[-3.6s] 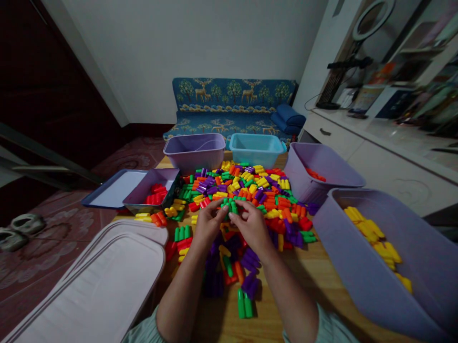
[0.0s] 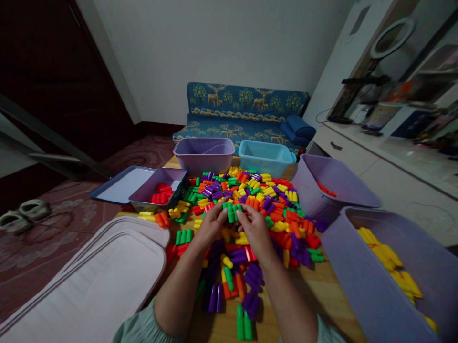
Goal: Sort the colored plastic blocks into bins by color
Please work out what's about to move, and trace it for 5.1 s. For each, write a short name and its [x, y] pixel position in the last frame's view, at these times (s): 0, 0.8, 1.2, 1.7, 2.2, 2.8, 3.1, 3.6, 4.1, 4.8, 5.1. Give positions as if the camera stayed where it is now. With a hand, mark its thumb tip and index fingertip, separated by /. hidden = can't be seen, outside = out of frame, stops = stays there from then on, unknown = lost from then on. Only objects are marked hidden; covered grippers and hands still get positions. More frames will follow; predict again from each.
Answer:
bunch of green blocks: [233, 211] [267, 207] [229, 211] stops
left hand: [232, 207]/[233, 199] [218, 212]/[220, 203] [214, 214]/[218, 202] [207, 216]/[213, 203] [218, 199]/[219, 204] [226, 204]/[227, 211] [229, 204]/[229, 211] [225, 203]/[228, 207] [235, 207]/[237, 208] [238, 211]/[237, 202] [237, 212]/[236, 203]
right hand: [236, 210]/[235, 206] [261, 207]/[264, 204] [238, 216]/[240, 199] [240, 223]/[237, 210] [240, 208]/[240, 203] [232, 213]/[230, 210] [232, 212]/[230, 213] [242, 206]/[240, 201] [238, 209]/[238, 205] stops

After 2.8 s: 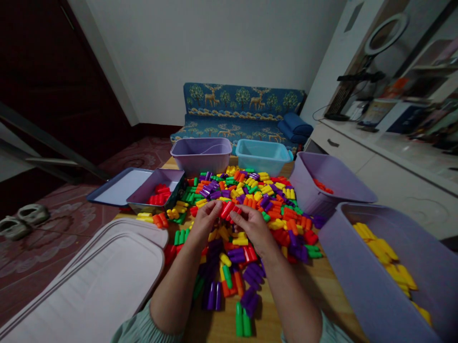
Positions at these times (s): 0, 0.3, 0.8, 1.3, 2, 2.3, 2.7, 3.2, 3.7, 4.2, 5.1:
bunch of red blocks: [228, 211] [229, 209] [230, 207] [232, 208] [232, 209] [232, 208] [217, 200] [157, 191] [163, 196] stops
left hand: [224, 203]/[224, 210] [226, 203]/[226, 210] [222, 202]/[225, 207] [232, 206]/[235, 206] [235, 210]/[234, 201] [235, 211]/[234, 202] [218, 198]/[216, 192] [156, 193]/[154, 188] unknown
right hand: [229, 211]/[227, 209] [229, 211]/[227, 212] [239, 205]/[237, 200] [235, 208]/[236, 204] [235, 208]/[235, 203] [233, 209]/[234, 203] [233, 209]/[233, 206] [232, 210]/[230, 210] [230, 213]/[228, 212] [246, 208]/[244, 204] [267, 222]/[264, 207]

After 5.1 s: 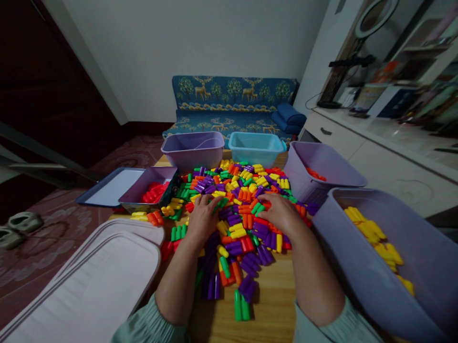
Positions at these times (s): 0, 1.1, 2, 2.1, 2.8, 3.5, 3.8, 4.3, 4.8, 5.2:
bunch of green blocks: [221, 204] [231, 210] [232, 207] [232, 206] [228, 205] [227, 203] [227, 204] [231, 201] [248, 179] [258, 136]
left hand: [215, 211]/[223, 199] [228, 203]/[227, 192] [223, 212]/[229, 205] [223, 211]/[228, 204] [230, 202]/[229, 191] [226, 198]/[230, 195] [228, 199]/[227, 193] [228, 203]/[225, 193] [242, 178]/[239, 168] [251, 125]/[248, 123]
right hand: [262, 212]/[258, 198] [227, 210]/[228, 199] [237, 206]/[244, 193] [237, 205]/[243, 196] [228, 211]/[225, 195] [226, 210]/[230, 198] [226, 209]/[230, 204] [227, 204]/[230, 200] [242, 182]/[244, 177] [261, 128]/[262, 128]

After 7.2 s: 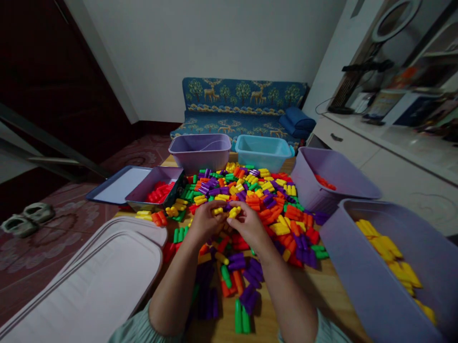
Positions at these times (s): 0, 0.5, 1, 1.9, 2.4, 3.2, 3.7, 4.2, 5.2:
bunch of yellow blocks: [228, 212] [231, 219] [228, 224] [233, 214] [234, 212] [233, 211] [243, 207] [236, 208] [232, 205]
left hand: [226, 213]/[228, 205] [220, 225]/[221, 214] [221, 227]/[223, 206] [233, 217]/[232, 203] [227, 202]/[235, 202] [220, 196]/[239, 200] [226, 214]/[231, 202] [225, 209]/[224, 203] [231, 203]/[229, 195]
right hand: [228, 220]/[228, 205] [236, 218]/[241, 220] [234, 234]/[230, 217] [232, 220]/[233, 212] [234, 203]/[235, 198] [233, 218]/[227, 200] [253, 206]/[250, 198] [245, 204]/[240, 199] [228, 210]/[230, 208]

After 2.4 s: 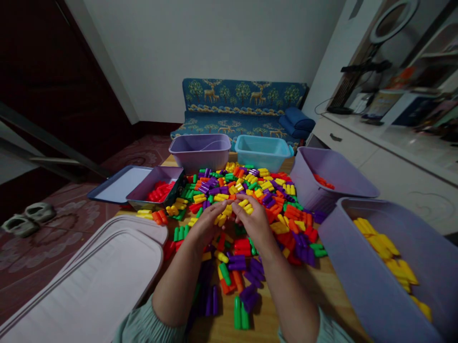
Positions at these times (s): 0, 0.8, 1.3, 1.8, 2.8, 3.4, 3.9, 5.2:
bunch of yellow blocks: [234, 211] [232, 210] [243, 206] [236, 207] [231, 203] [234, 203] [234, 206] [395, 216]
left hand: [227, 200]/[234, 200] [220, 195]/[238, 199] [226, 213]/[230, 201] [225, 208]/[224, 202] [230, 201]/[228, 194] [228, 202]/[226, 201] [232, 205]/[229, 202] [232, 207]/[229, 204]
right hand: [233, 202]/[234, 197] [232, 217]/[226, 199] [253, 205]/[250, 197] [244, 202]/[239, 198] [228, 208]/[229, 207] [233, 205]/[237, 195] [231, 209]/[232, 197] [412, 208]/[386, 205]

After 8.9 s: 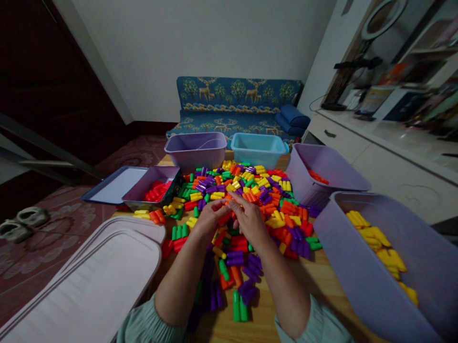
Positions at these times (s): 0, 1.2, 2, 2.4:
bunch of orange blocks: [229, 206] [317, 153] [316, 178] [316, 178]
right hand: [231, 201]/[228, 191] [322, 160]/[318, 155] [262, 202]/[258, 189] [256, 205]/[256, 196]

